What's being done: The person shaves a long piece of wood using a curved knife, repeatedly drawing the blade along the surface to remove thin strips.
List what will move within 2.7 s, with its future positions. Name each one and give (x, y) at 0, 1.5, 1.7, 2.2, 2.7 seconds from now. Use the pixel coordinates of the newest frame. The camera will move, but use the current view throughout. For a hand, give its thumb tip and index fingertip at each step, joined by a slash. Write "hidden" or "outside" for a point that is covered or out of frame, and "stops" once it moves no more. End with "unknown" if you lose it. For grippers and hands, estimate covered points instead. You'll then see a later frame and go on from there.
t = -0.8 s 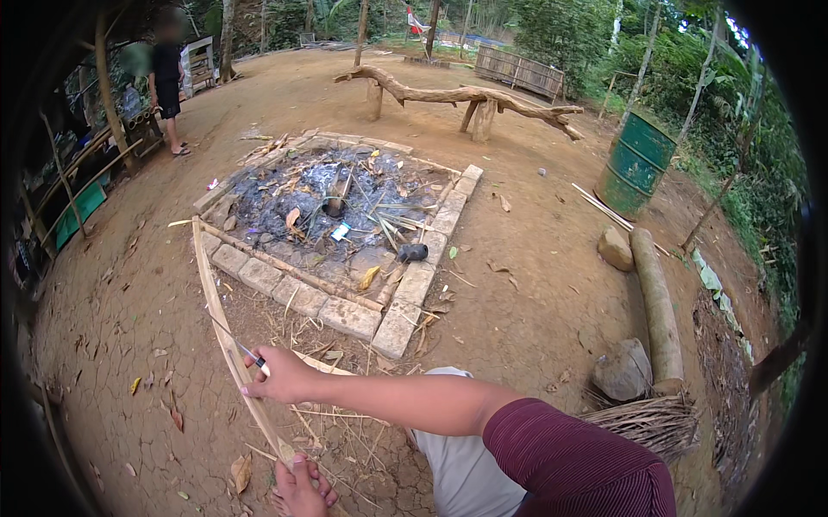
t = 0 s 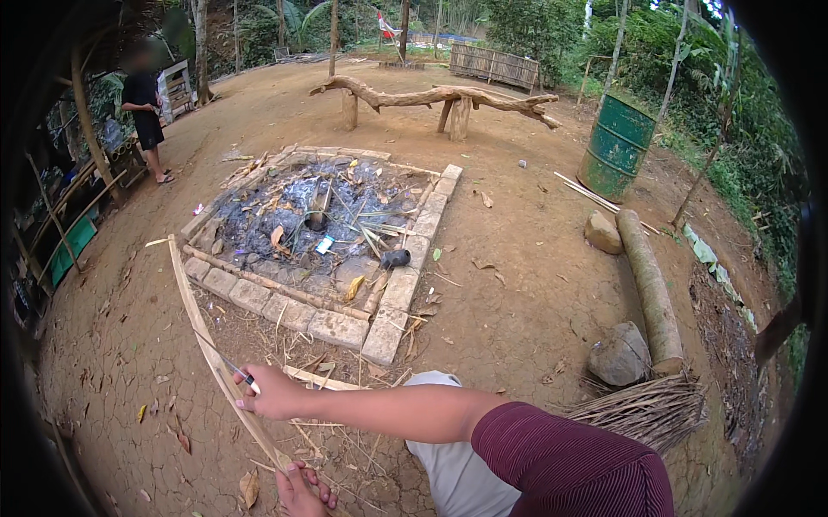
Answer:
long pale wooden strip: (213, 368) (177, 316) (180, 309) (177, 357) (187, 337)
curved knife with dark handle: (234, 368) (219, 346) (237, 332) (214, 400) (219, 404)
left hand: (287, 465)/(302, 465) (237, 418)/(254, 423) (217, 385)/(230, 384) (211, 409)/(225, 408) (225, 410)/(240, 417)
right hand: (238, 405)/(240, 384) (218, 359)/(223, 359) (231, 334)/(238, 350) (222, 404)/(253, 402) (227, 405)/(251, 392)

